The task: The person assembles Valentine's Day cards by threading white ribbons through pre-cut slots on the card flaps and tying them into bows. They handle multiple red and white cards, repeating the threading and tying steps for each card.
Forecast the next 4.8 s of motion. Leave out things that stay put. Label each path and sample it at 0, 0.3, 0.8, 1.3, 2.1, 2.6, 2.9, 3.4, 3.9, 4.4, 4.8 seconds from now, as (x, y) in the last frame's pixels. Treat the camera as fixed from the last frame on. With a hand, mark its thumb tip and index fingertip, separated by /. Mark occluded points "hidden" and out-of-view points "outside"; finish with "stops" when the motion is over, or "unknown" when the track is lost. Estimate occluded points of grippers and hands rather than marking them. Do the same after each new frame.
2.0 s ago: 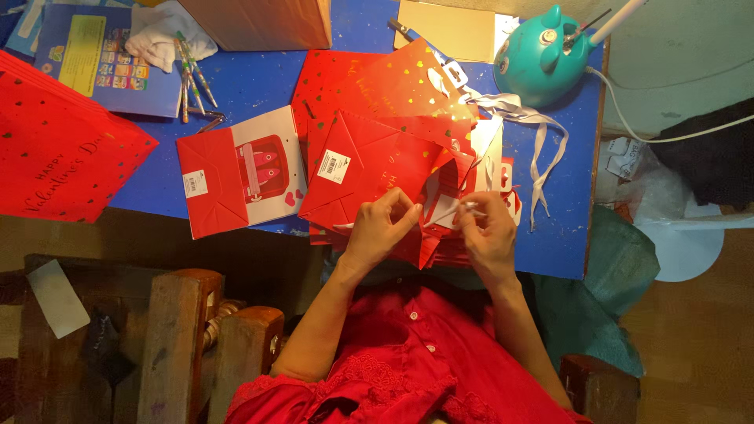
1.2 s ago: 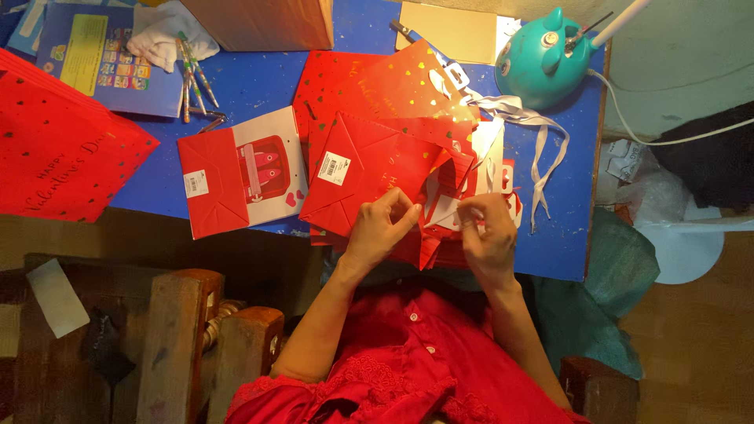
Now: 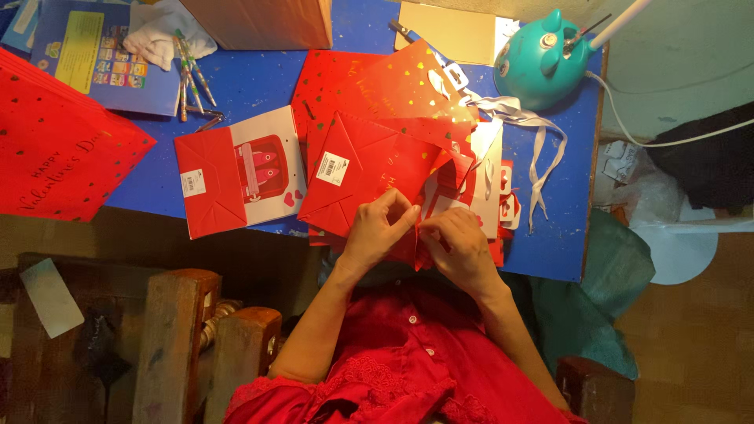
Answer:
red Valentine's paper bag with gold hearts: (379, 185) (378, 185) (379, 186) (379, 185) (378, 186) (378, 186) (378, 187) (375, 186) (389, 189) (411, 197) (315, 170)
white ribbon: (421, 226) (422, 224) (425, 225) (438, 235) (462, 251) (506, 190) (495, 127) (504, 69) (481, 93) stops
left hand: (417, 207)/(408, 212) (420, 229)/(413, 223) (417, 230)/(415, 222) (416, 234)/(414, 228) (417, 227)/(410, 222) (413, 219)/(407, 217) (412, 219)/(406, 218) (414, 218)/(409, 214) (415, 223)/(414, 211) (440, 242)/(444, 215) (412, 234)/(409, 217)
right hand: (424, 235)/(425, 227) (429, 230)/(428, 224) (432, 232)/(430, 222) (431, 236)/(431, 230) (475, 202)/(465, 194) (551, 75)/(542, 64) (515, 38)/(508, 30) (543, 74)/(537, 63) (470, 204)/(471, 183) (484, 221)/(482, 209) (395, 195)/(397, 153)

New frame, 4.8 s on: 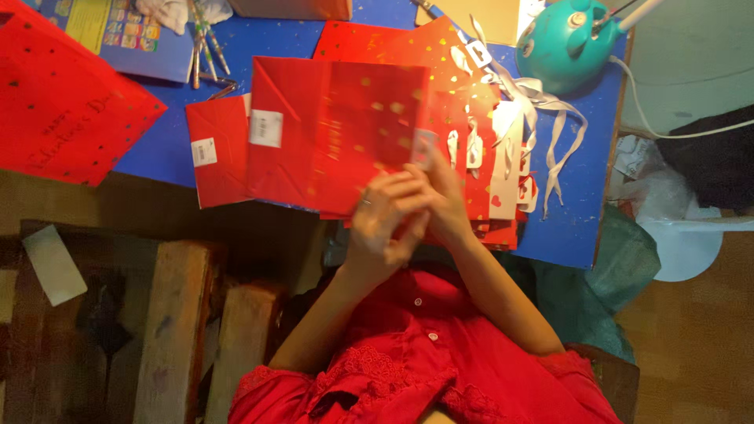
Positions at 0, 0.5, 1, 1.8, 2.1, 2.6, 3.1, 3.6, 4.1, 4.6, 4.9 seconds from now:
red Valentine's paper bag with gold hearts: (338, 135) (271, 141) stops
red Valentine's paper bag with gold hearts: (454, 147) (454, 147) (399, 148) (392, 204) (390, 206) (391, 207) (387, 210) (382, 208) stops
white ribbon: (452, 147) (452, 147) (452, 147) (451, 204) (446, 212) (441, 220) (429, 223) (422, 222) (416, 217) (422, 219) (421, 227)
left hand: (426, 213)/(426, 194) (425, 199)/(420, 159) (433, 208)/(433, 171) (447, 195)/(440, 191) (438, 202)/(433, 199) (440, 208)/(431, 208) (428, 209)/(422, 212) (433, 211)/(433, 204) (430, 214)/(427, 191) (434, 216)/(431, 205) (424, 201)/(422, 199)
right hand: (408, 174)/(413, 132) (446, 183)/(443, 158) (466, 188)/(489, 151) (459, 219)/(450, 204) (455, 209)/(461, 180) (449, 218)/(447, 209) stops

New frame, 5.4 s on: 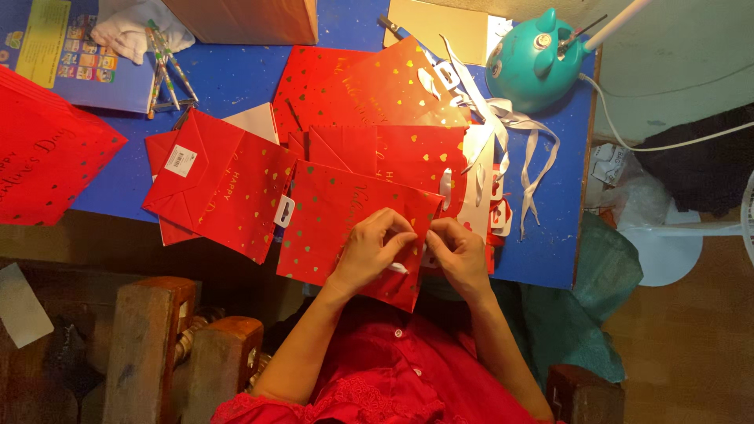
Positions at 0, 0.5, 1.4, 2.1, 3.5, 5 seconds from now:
red Valentine's paper bag with gold hearts: (359, 233) (360, 234) (358, 235) (359, 233) (358, 233) (370, 219)
white ribbon: (397, 259) (397, 259) (384, 287) (386, 291) (386, 292) (328, 242)
left hand: (411, 234)/(404, 230) (413, 241)/(409, 228) (406, 231)/(400, 228) (412, 238)/(410, 226) (410, 242)/(407, 232) (418, 249)/(405, 242)
right hand: (429, 233)/(425, 233) (429, 234)/(426, 231) (427, 238)/(423, 235) (424, 237)/(425, 234) (428, 243)/(422, 236) (442, 228)/(441, 211)

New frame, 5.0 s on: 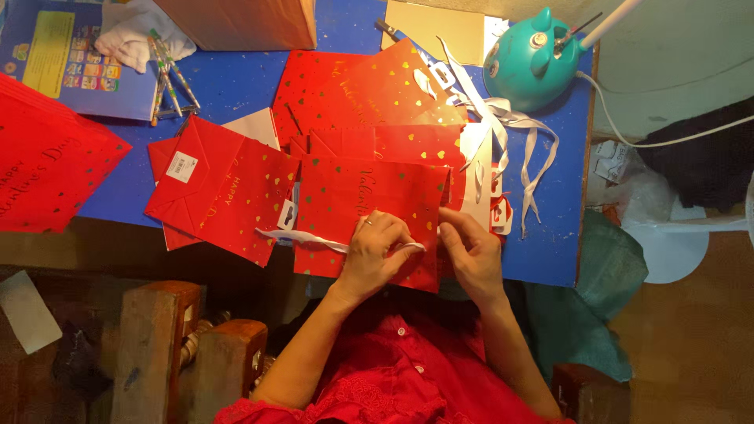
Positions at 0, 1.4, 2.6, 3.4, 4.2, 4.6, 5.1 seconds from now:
white ribbon: (330, 244) (303, 251) (418, 255) (413, 257) (414, 259) (413, 256) hidden
left hand: (419, 249)/(406, 242) (412, 253)/(397, 251) (413, 252)/(396, 251) (412, 251)/(397, 250) (412, 250)/(397, 249) (412, 250)/(397, 249) (406, 267)/(405, 256)
right hand: (443, 228)/(442, 212) (417, 267)/(416, 251) (417, 268)/(418, 251) (435, 249)/(438, 237) (421, 255)/(423, 243) (422, 257)/(424, 245) (421, 264)/(423, 258)

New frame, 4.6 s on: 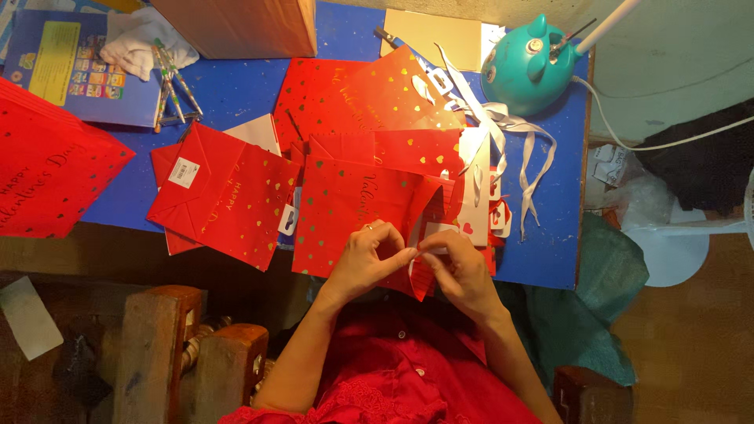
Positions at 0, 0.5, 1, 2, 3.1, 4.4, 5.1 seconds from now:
red Valentine's paper bag with gold hearts: (366, 223) (367, 224) (367, 223) (370, 222) (369, 222) (393, 234) (371, 220)
white ribbon: (413, 259) hidden hidden hidden (527, 157) (492, 122) (492, 122)
left hand: (412, 254)/(397, 252) (407, 270)/(405, 260) (407, 267)/(403, 261) (433, 277)/(407, 259) (419, 257)/(409, 245) (400, 317)/(403, 313) (432, 236)/(415, 226)
right hand: (422, 261)/(425, 248) (421, 267)/(423, 261) (423, 267)/(421, 260) (426, 267)/(431, 260) (526, 176)/(528, 146) (481, 227)/(485, 218) (454, 230)/(438, 219)

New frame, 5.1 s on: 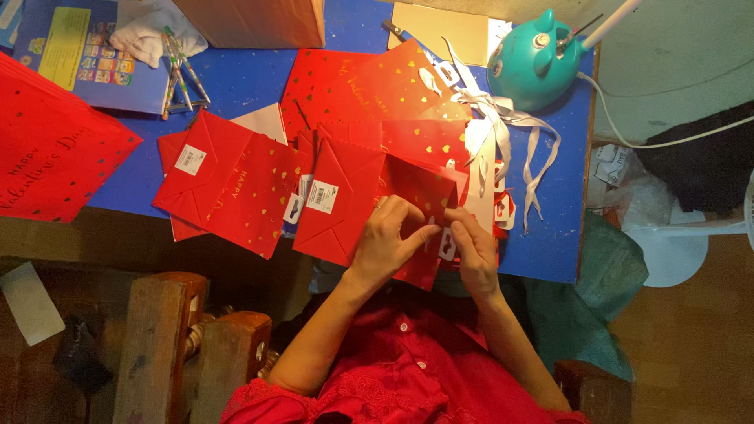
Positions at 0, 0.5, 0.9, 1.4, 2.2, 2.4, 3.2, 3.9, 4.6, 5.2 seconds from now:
red Valentine's paper bag with gold hearts: (375, 212) (375, 214) (377, 219) (359, 223) stops
white ribbon: (429, 232) (424, 239) (415, 238) (402, 236) (399, 234) (399, 236) (396, 217) (403, 233) (402, 235) (396, 232)
left hand: (435, 228)/(418, 219) (423, 235)/(416, 235) (411, 233)/(406, 236) (416, 240)/(410, 224) (411, 226)/(404, 218) (414, 228)/(411, 223) (412, 226)/(398, 202) (417, 232)/(416, 213) (419, 229)/(411, 222) (403, 214)/(401, 213)
right hand: (456, 224)/(441, 212) (429, 239)/(433, 232) (439, 239)/(439, 249) (432, 234)/(431, 230) (427, 233)/(426, 231) (429, 234)/(429, 230) (429, 231)/(426, 228) (431, 231)/(425, 228) (431, 232)/(429, 230) (441, 221)/(428, 224)

